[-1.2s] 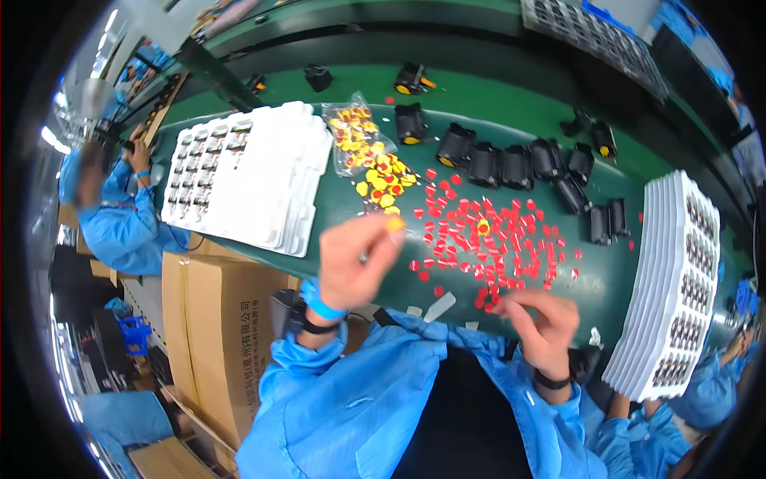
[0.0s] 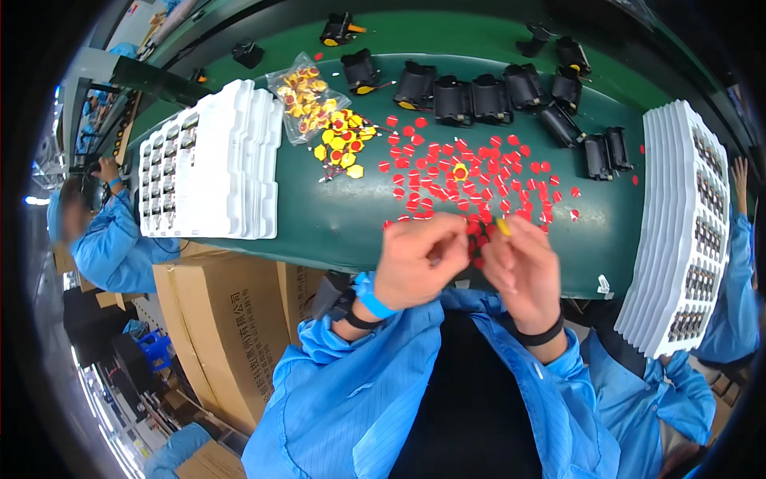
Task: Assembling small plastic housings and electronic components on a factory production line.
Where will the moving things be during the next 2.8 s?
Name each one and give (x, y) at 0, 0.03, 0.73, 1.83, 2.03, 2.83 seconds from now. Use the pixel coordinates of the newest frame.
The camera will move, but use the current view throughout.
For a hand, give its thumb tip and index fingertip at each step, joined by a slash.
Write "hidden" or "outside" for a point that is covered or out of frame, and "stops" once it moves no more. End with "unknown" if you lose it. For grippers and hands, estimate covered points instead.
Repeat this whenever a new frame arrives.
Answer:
yellow hexagonal component with wires: (503, 226) (517, 224) (566, 248) (490, 237) (528, 237) (476, 282)
black plastic housing: (247, 54) (247, 54) (247, 54) (448, 221) (494, 225) (475, 255)
left hand: (452, 234)/(455, 229) (442, 230)/(445, 225) (232, 29)/(221, 28) (459, 242)/(462, 220) (498, 249)/(498, 227) (472, 285)/(454, 277)
right hand: (520, 222)/(508, 233) (530, 221)/(519, 231) (578, 246)/(568, 252) (508, 234)/(495, 234) (541, 236)/(537, 237) (479, 283)/(479, 224)

